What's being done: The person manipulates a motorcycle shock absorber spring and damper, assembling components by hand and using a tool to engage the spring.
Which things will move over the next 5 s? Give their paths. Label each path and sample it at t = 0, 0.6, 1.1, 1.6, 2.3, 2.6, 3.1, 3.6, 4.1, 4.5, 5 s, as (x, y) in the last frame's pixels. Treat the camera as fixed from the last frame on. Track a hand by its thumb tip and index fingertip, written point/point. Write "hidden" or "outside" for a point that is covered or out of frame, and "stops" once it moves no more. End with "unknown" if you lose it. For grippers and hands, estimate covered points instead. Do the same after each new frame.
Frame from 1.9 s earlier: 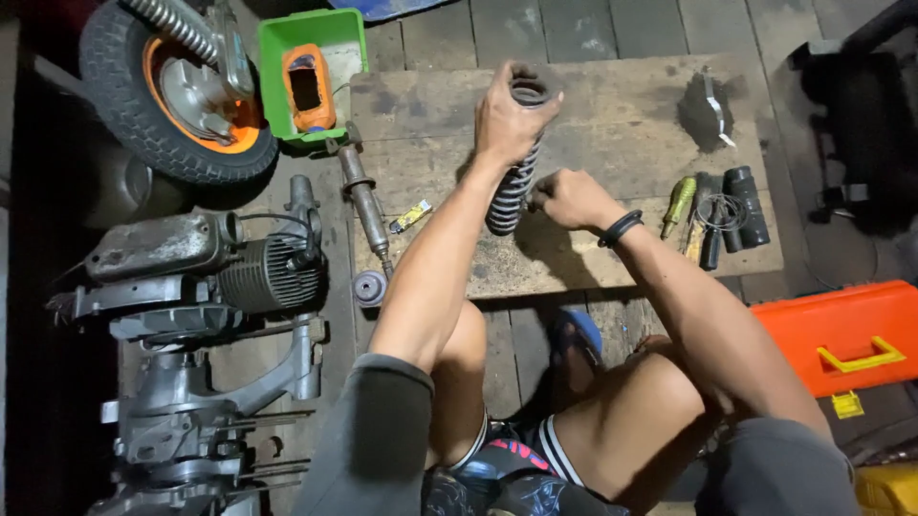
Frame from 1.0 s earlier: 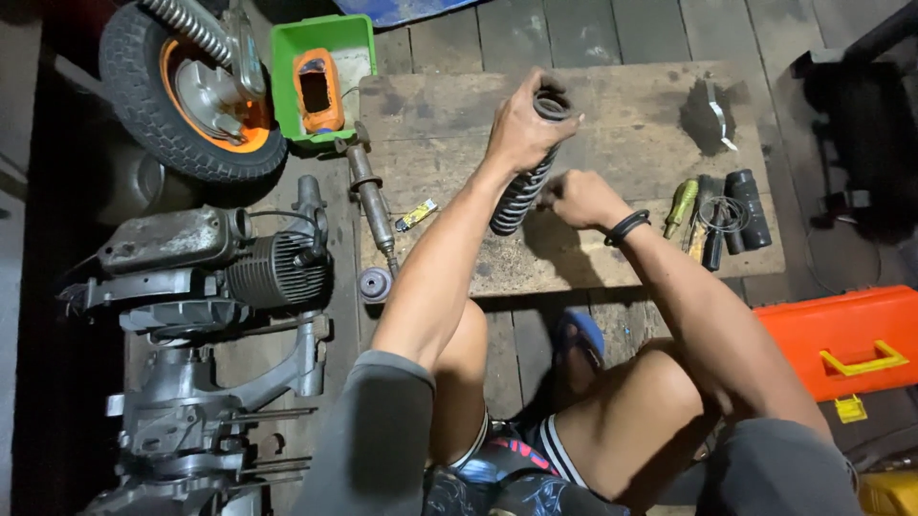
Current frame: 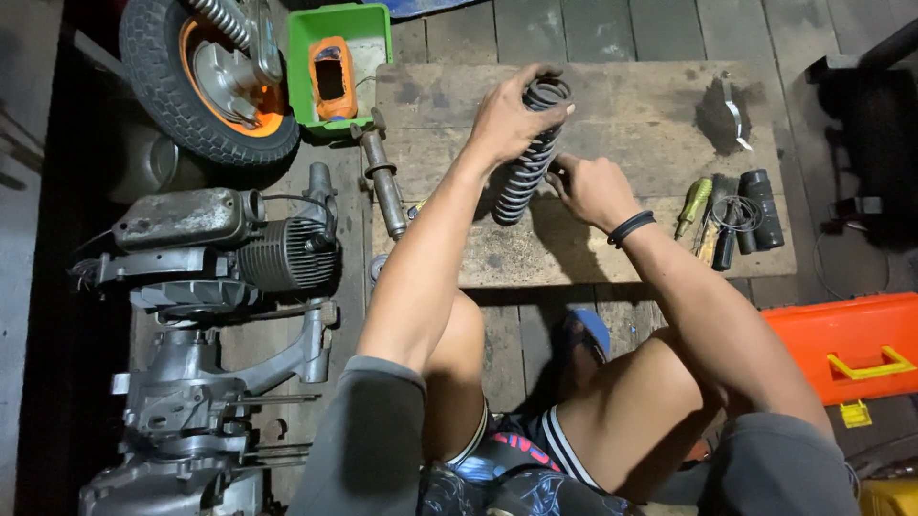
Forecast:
grey metal coil spring: (529, 156) (532, 155) (531, 153) (518, 148) (523, 143) stops
small thin metal scraping blade: (551, 169) (542, 192) (547, 176) (548, 178) (541, 180) (546, 168) (546, 176) (545, 168) (550, 159) (545, 171) (547, 161)
left hand: (570, 110)/(557, 69) (579, 110)/(560, 65) (578, 108)/(555, 66) (554, 96)/(532, 66) (560, 83)/(513, 58) (558, 83)/(511, 57) (568, 83)/(517, 52) (555, 76)/(508, 44) (561, 100)/(543, 65) (553, 91)/(537, 64) (552, 96)/(525, 51)
right hand: (549, 175)/(558, 167) (551, 187)/(556, 202) (550, 177)/(550, 181) (554, 177)/(569, 196) (542, 180)/(555, 186) (554, 166)/(561, 171) (546, 176)/(560, 181) (550, 170)/(557, 172) (565, 159)/(557, 148) (544, 172)/(558, 175) (565, 166)/(564, 167)

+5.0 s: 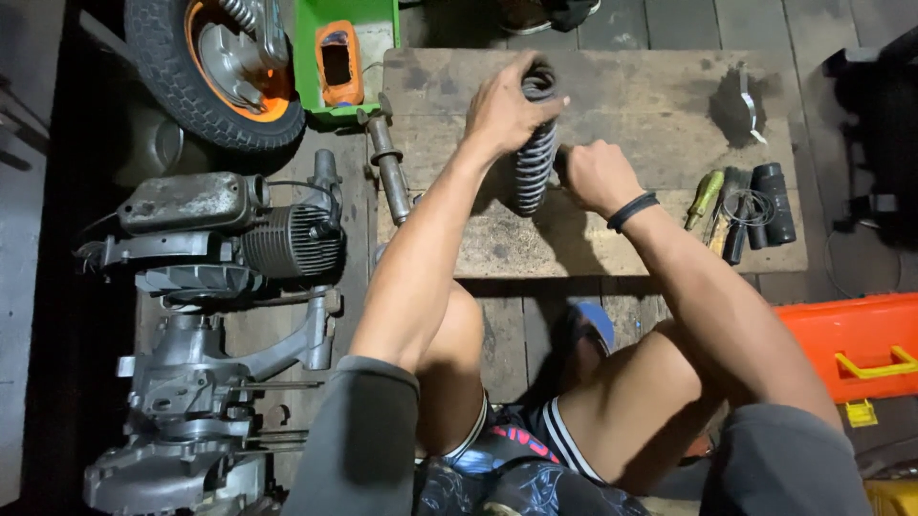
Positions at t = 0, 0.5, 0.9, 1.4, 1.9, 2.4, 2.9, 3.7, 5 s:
small thin metal scraping blade: (558, 163) (561, 166) (563, 168) (552, 176) (567, 166) (564, 163) (555, 165) (553, 167) (538, 182)
left hand: (568, 98)/(540, 50) (574, 95)/(545, 62) (583, 93)/(540, 53) (584, 90)/(535, 53) (587, 89)/(536, 48) (578, 101)/(549, 51) (560, 115)/(556, 71) (585, 130)/(576, 89) (558, 136)/(567, 92)
right hand: (577, 170)/(576, 171) (578, 168)/(574, 160) (570, 168)/(573, 166) (555, 188)/(561, 177) (575, 173)/(580, 164) (570, 167)/(564, 143) (558, 166)/(563, 159) (556, 169)/(553, 156) (545, 183)/(555, 191)

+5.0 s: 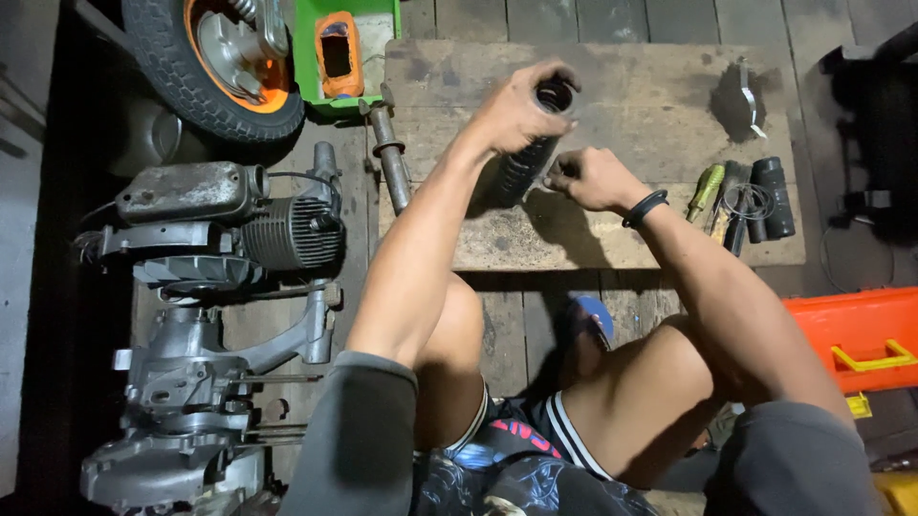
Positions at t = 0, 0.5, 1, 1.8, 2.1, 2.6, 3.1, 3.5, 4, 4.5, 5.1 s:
grey metal coil spring: (529, 145) (536, 158) (533, 143) (531, 139) (525, 132) (524, 129) (525, 130) (529, 129) (529, 127) (539, 128) (533, 158)
small thin metal scraping blade: (545, 178) (546, 178) (547, 179) (574, 152) (556, 153) (539, 169) (546, 157) (538, 164) (538, 160) (551, 144) (550, 150)
left hand: (569, 130)/(577, 87) (567, 161)/(596, 120) (578, 125)/(580, 86) (576, 117)/(566, 59) (571, 89)/(549, 42) (565, 73)/(516, 34) (567, 71)/(513, 33) (571, 71)/(516, 26) (572, 75)/(520, 40) (583, 83)/(526, 44) (570, 136)/(529, 86)
right hand: (552, 178)/(562, 186) (569, 150)/(575, 151) (550, 181)/(570, 188) (584, 151)/(588, 142) (562, 154)/(570, 160) (543, 169)/(549, 173) (549, 156)/(556, 157) (538, 163)/(551, 168) (540, 160)/(548, 165) (557, 141)/(563, 148) (551, 150)/(565, 149)

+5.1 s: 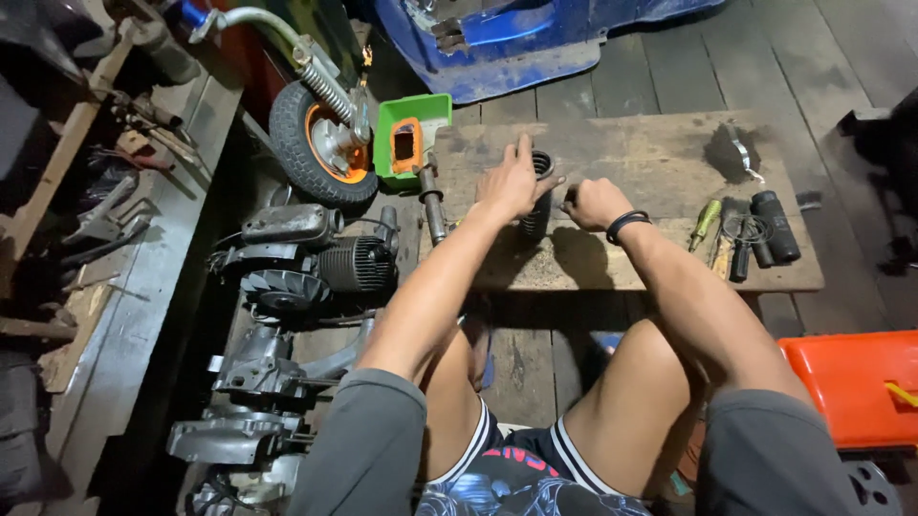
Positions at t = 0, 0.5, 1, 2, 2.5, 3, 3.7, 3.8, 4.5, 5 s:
grey metal coil spring: (536, 199) (521, 187) (518, 169) (514, 172) (510, 178) (509, 174) (513, 164) (514, 166) (515, 162) (519, 159)
small thin metal scraping blade: (564, 205) (554, 194) (547, 194) (543, 190) (538, 187) (540, 191) (536, 203) (542, 193) (551, 178) (595, 191)
left hand: (563, 180)/(530, 148) (541, 173)/(530, 135) (536, 156)/(524, 128) (525, 155)/(517, 126) (521, 154)/(500, 116) (518, 153)/(515, 120) (530, 134)/(496, 114) (529, 133)/(490, 106) (537, 137)/(492, 105) (540, 119)/(493, 96)
right hand: (563, 203)/(577, 205) (557, 195)/(561, 197) (546, 194)/(551, 194) (540, 189)/(547, 188) (541, 188)/(542, 184) (536, 190)/(544, 191) (536, 201)/(546, 204) (542, 192)/(550, 196) (552, 176)/(564, 181) (604, 188)/(610, 190)

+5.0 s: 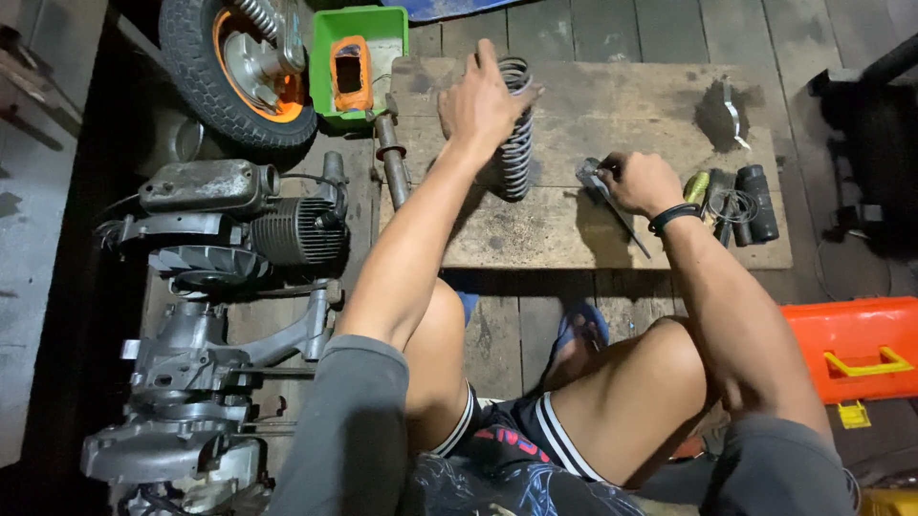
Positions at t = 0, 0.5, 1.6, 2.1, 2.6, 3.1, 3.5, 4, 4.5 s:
grey metal coil spring: (515, 133) (498, 136) (503, 131) (497, 132) (493, 133) (493, 135) (495, 132) (500, 135) (523, 151)
small thin metal scraping blade: (592, 171) (578, 173) (525, 179) (550, 159) (535, 176) (549, 165) (536, 169) (538, 174) (547, 167)
left hand: (545, 85)/(486, 47) (507, 84)/(452, 64) (524, 88)/(470, 59) (510, 83)/(453, 53) (505, 86)/(447, 56) (509, 91)/(452, 56) (509, 89)/(450, 53) (510, 95)/(455, 64) (545, 134)/(539, 73)
right hand: (603, 170)/(607, 170) (586, 175)/(594, 169) (528, 179)/(533, 174) (558, 159)/(565, 157) (537, 177)/(537, 165) (555, 162)/(557, 164) (543, 169)/(551, 171) (541, 172)/(546, 169) (544, 167)/(554, 165)

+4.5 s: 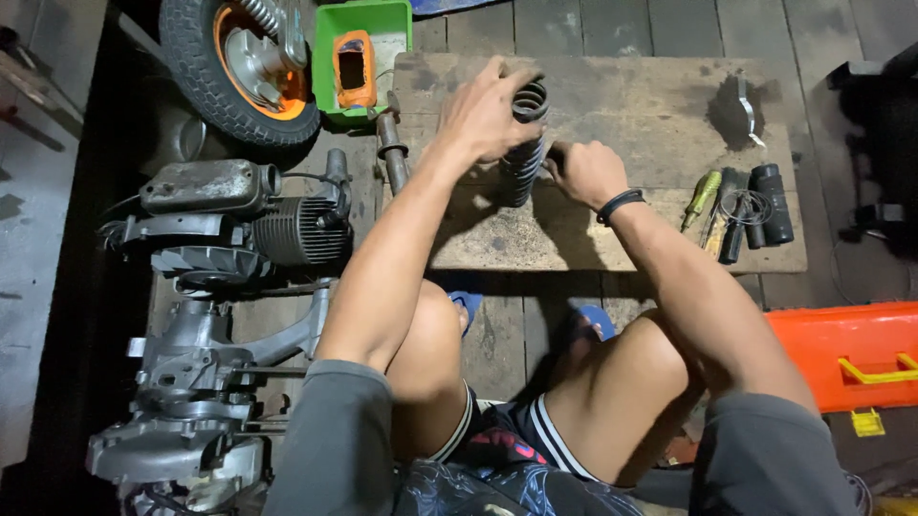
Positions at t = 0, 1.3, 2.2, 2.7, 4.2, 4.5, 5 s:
grey metal coil spring: (524, 146) (506, 144) (496, 144) (495, 148) (493, 140) (490, 140) (535, 150)
small thin metal scraping blade: (549, 162) (534, 160) (523, 163) (523, 156) (520, 158) (519, 158) (560, 172)
left hand: (546, 129)/(540, 67) (534, 111)/(517, 57) (531, 103)/(528, 61) (522, 99)/(518, 63) (533, 130)/(522, 66) (520, 125)/(518, 71) (560, 142)/(568, 95)
right hand: (546, 162)/(557, 159) (534, 156)/(546, 154) (522, 165)/(526, 156) (535, 152)/(528, 147) (538, 155)/(520, 145) (531, 157)/(520, 146) (568, 175)/(571, 165)

